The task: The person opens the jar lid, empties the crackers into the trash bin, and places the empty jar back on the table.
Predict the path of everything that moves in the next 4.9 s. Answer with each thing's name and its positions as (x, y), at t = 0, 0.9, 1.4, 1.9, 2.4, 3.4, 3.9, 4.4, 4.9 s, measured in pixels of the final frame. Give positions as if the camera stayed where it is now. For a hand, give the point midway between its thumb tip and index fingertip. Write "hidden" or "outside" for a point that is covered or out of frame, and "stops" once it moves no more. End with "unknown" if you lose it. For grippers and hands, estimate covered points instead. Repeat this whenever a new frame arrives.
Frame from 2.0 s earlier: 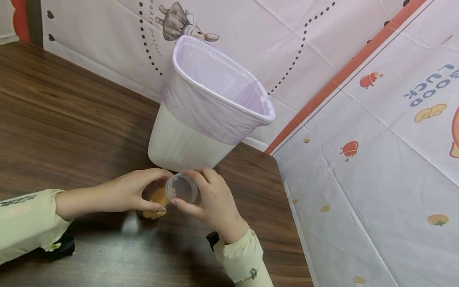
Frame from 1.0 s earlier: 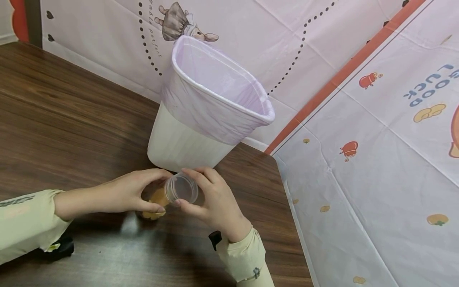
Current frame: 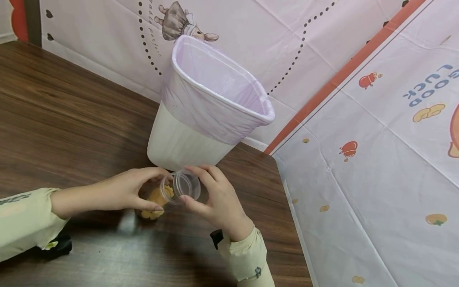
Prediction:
round translucent jar lid: (187, 185) (203, 179) (206, 180) (208, 182) (210, 182) (212, 187) stops
right hand: (180, 183) (195, 176) (199, 176) (203, 178) (204, 181) (206, 185) (207, 186) (207, 180) (202, 175)

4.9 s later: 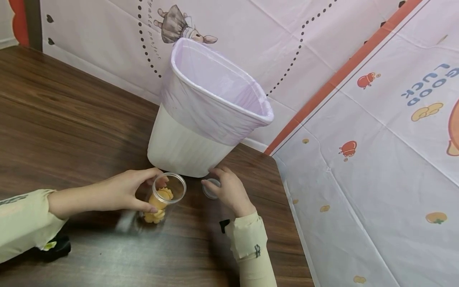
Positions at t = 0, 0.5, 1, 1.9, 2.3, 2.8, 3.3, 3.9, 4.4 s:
clear plastic jar of crackers: (161, 200) (161, 200) (162, 200) (160, 200) (161, 199) (162, 200) (165, 199) (173, 199) (177, 197)
left hand: (160, 199) (160, 199) (161, 196) (162, 195) (161, 196) (161, 196) (165, 195) (172, 194) (176, 192)
right hand: (202, 176) (196, 172) (187, 176) (199, 168) (229, 154) (270, 127) (275, 105) stops

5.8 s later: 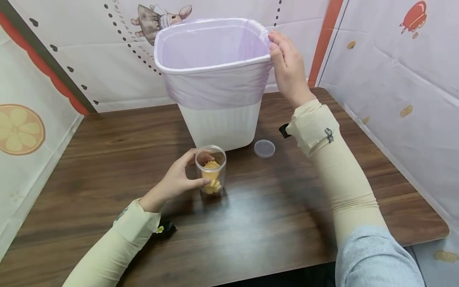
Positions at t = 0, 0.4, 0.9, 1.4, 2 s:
clear plastic jar of crackers: (212, 172) (212, 174) (208, 177) (190, 158) (157, 132)
left hand: (208, 167) (209, 171) (204, 171) (185, 152) (150, 121)

